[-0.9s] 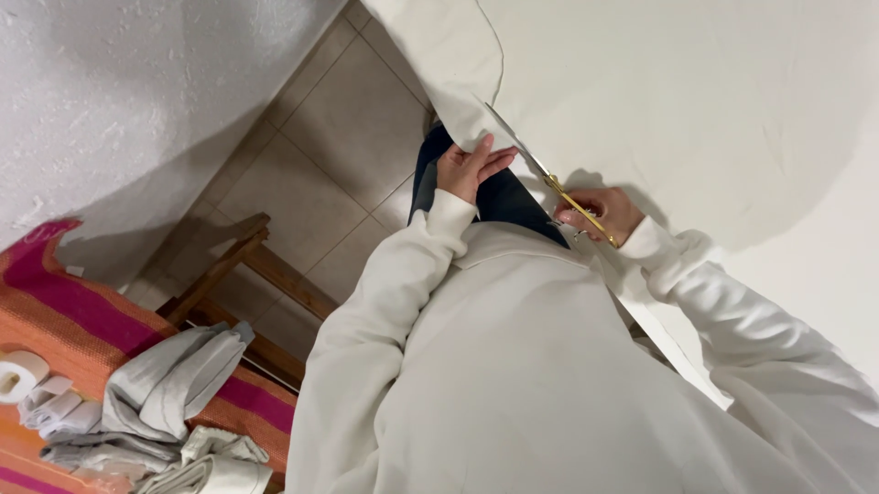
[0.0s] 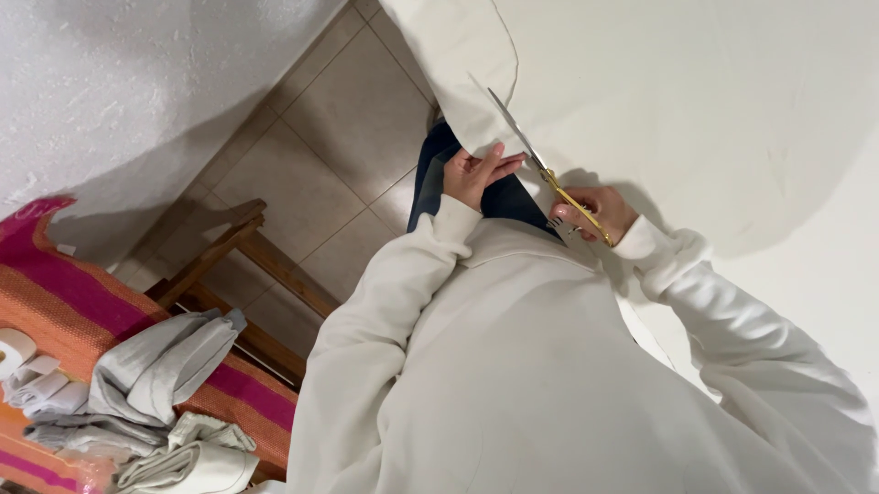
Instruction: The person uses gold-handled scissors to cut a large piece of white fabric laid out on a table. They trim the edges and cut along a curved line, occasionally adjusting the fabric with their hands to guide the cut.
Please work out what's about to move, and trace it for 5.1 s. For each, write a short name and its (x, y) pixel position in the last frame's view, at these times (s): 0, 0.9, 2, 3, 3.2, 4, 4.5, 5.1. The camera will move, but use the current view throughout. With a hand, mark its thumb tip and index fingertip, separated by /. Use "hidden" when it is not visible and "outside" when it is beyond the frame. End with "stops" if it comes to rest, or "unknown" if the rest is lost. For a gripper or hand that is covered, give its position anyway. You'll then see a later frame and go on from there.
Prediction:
gold-handled scissors: (547, 174) (539, 164) (538, 187) (487, 146) (487, 148) (505, 137) (520, 136) (537, 117)
large white fabric: (625, 103) (625, 96) (626, 99) (567, 102) (567, 100) (567, 87) (575, 85) (589, 67)
left hand: (497, 147)/(503, 136) (501, 150)/(505, 140) (471, 128)/(474, 126) (457, 134)/(437, 123) (457, 132)/(440, 122) (454, 141)/(441, 130) (455, 141)/(444, 133) (457, 143)/(449, 137)
right hand: (554, 209)/(554, 220) (546, 197)/(550, 211) (541, 215)/(541, 229) (464, 171)/(451, 188) (467, 172)/(454, 194) (493, 163)/(478, 188) (513, 164)/(506, 186) (530, 149)/(535, 171)

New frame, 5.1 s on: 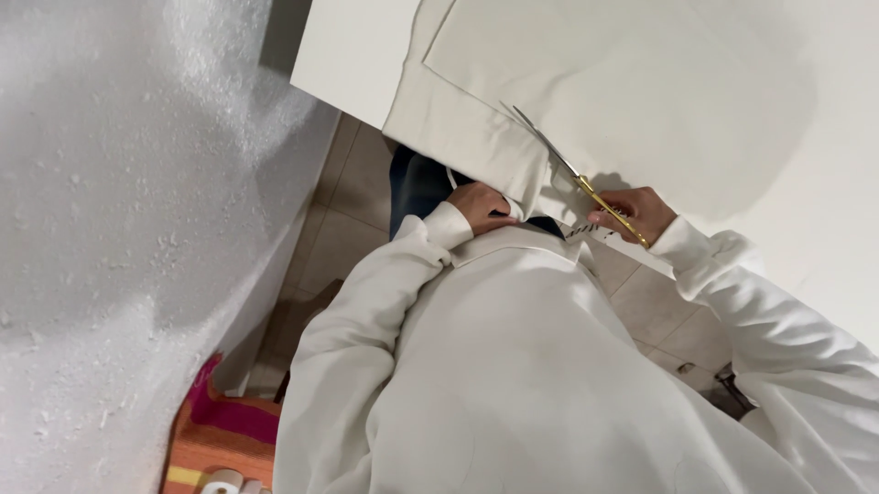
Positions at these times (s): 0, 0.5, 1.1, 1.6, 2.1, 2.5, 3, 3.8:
gold-handled scissors: (581, 181) (576, 156) (569, 146) (561, 143) (542, 128) (532, 126) (521, 119) (486, 97)
large white fabric: (611, 117) (616, 88) (614, 73) (615, 68) (616, 45) (612, 46) (608, 40) (606, 19)
right hand: (587, 215)/(596, 224) (593, 194)/(596, 191) (583, 179)/(593, 187) (577, 177)/(592, 183) (555, 163)/(567, 168) (547, 158)/(562, 164) (531, 153)/(555, 158) (497, 136)/(527, 139)

